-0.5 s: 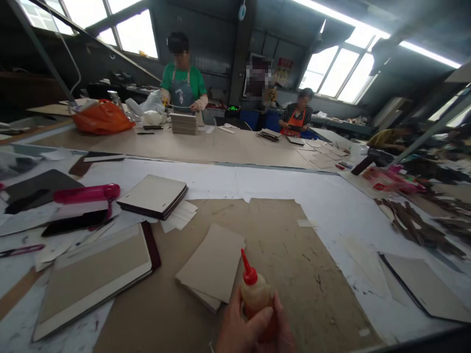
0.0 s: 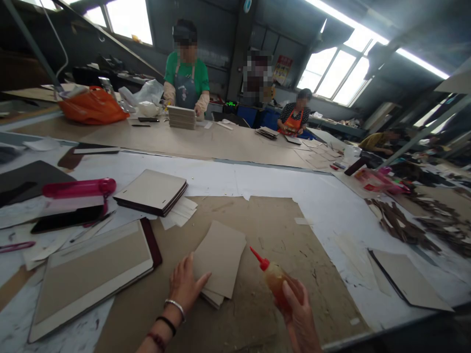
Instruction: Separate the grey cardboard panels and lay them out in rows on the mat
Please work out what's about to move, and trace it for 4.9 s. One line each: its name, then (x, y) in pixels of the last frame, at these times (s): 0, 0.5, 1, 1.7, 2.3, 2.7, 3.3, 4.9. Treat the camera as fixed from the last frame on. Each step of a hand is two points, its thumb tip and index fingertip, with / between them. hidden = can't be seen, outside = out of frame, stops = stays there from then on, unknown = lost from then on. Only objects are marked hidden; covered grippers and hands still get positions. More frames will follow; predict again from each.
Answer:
glue bottle with red nozzle: (277, 281) (269, 270) (265, 250) (263, 248) (262, 256) (261, 274) (259, 305) (275, 267)
left hand: (203, 270)/(190, 255) (199, 277)/(192, 261) (199, 280)/(191, 264) (200, 281)/(190, 263) (200, 280)/(191, 262) (200, 280)/(191, 262) (201, 279)/(192, 262) (228, 308)/(221, 327)
right hand: (283, 283)/(291, 277) (271, 270)/(281, 265) (265, 254)/(273, 243) (264, 251)/(269, 241) (264, 261)/(269, 250) (263, 277)/(267, 265) (261, 312)/(265, 294) (278, 265)/(284, 261)

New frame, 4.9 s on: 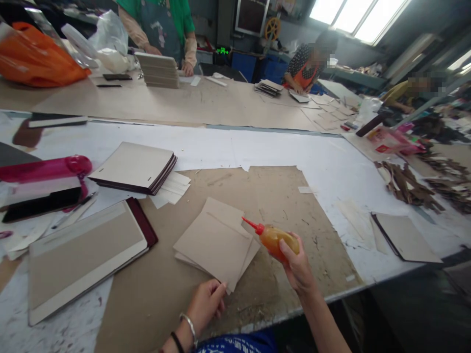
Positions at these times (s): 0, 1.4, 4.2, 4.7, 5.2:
glue bottle with red nozzle: (277, 242) (262, 269) hidden (289, 268) (270, 238)
grey cardboard panel: (215, 242) (218, 249) (336, 249) stops
grey cardboard panel: (250, 250) (250, 250) (250, 250) (228, 250) (205, 253)
left hand: (230, 280)/(224, 295) (187, 247)/(183, 252) (218, 209)/(211, 205) (206, 237)/(196, 221) (206, 212)/(203, 211)
right hand: (282, 241)/(287, 234) (263, 269)/(273, 255) unknown

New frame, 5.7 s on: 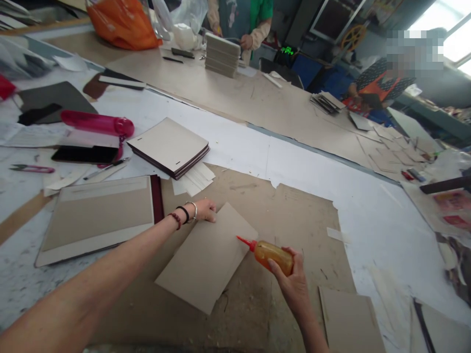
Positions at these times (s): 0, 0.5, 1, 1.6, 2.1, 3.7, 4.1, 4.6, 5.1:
glue bottle with red nozzle: (272, 258) (265, 274) (258, 309) (295, 320) (282, 282) hidden (262, 260) (264, 248) (272, 287)
grey cardboard panel: (204, 260) (204, 261) (206, 257) (215, 223) (210, 246) (187, 270) (182, 277) (171, 271) (173, 278)
left hand: (215, 221)/(212, 216) (215, 219)/(212, 215) (217, 217)/(212, 215) (196, 200)/(187, 200) (184, 241)/(181, 242) (210, 232)/(209, 227) (198, 236)/(196, 237) (203, 235)/(205, 237) (209, 242)/(210, 243)
right hand: (273, 260)/(284, 250) (265, 277)/(275, 264) (258, 316)/(267, 294) (308, 322)/(303, 303) (284, 284)/(295, 274) unknown

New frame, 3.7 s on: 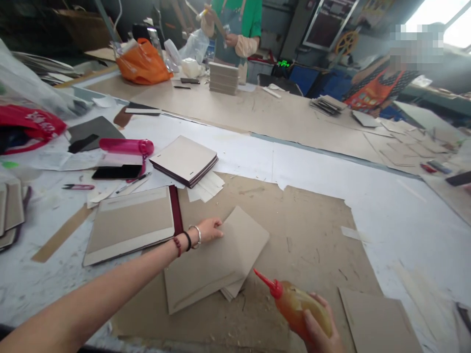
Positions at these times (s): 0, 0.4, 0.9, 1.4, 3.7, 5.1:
glue bottle with red nozzle: hidden (274, 256) (274, 245) (285, 280) (328, 344) (296, 263)
grey cardboard panel: (204, 270) (200, 275) (190, 268) (193, 272) (355, 266) (355, 266)
grey cardboard panel: (247, 235) (247, 235) (247, 235) (247, 235) (247, 235) (232, 252)
left hand: (223, 234)/(222, 229) (212, 237)/(211, 238) (217, 234)/(219, 237) (223, 240)/(224, 241) (220, 246)/(206, 230) (220, 247)/(215, 250)

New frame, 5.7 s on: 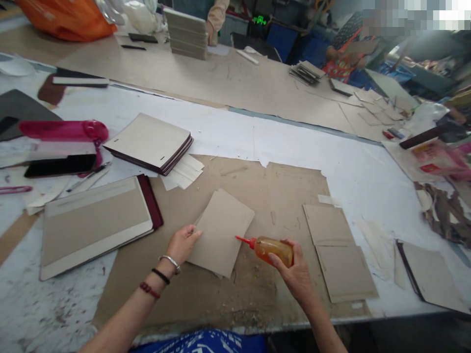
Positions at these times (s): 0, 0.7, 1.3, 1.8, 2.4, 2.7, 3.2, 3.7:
glue bottle with red nozzle: (273, 252) (268, 282) (294, 258) (283, 285) (280, 291) (286, 261) (275, 246) (267, 243)
grey cardboard panel: (219, 234) (219, 234) (206, 213) (189, 211) (210, 216) (217, 249) (194, 255) (192, 252)
left hand: (204, 231)/(200, 236) (203, 232)/(198, 236) (195, 231)/(187, 230) (206, 247)/(196, 242) (214, 244)/(205, 238) (208, 250)/(212, 244) (191, 236)/(199, 231) (195, 217)/(199, 211)
right hand: (273, 253)/(282, 242) (271, 283)/(278, 268) (304, 256)/(301, 251) (285, 288)/(301, 272) (284, 291)/(291, 274) (288, 264)/(300, 252) (274, 250)/(285, 237) (267, 246)/(276, 233)

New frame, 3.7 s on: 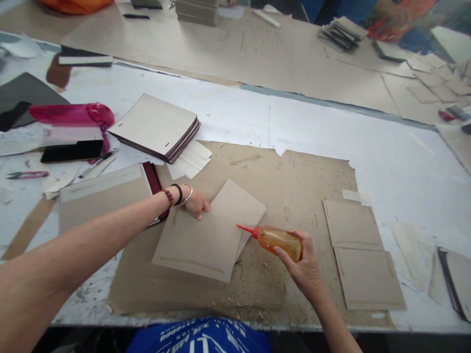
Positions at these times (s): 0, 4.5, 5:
grey cardboard panel: (199, 243) (346, 185) (346, 185)

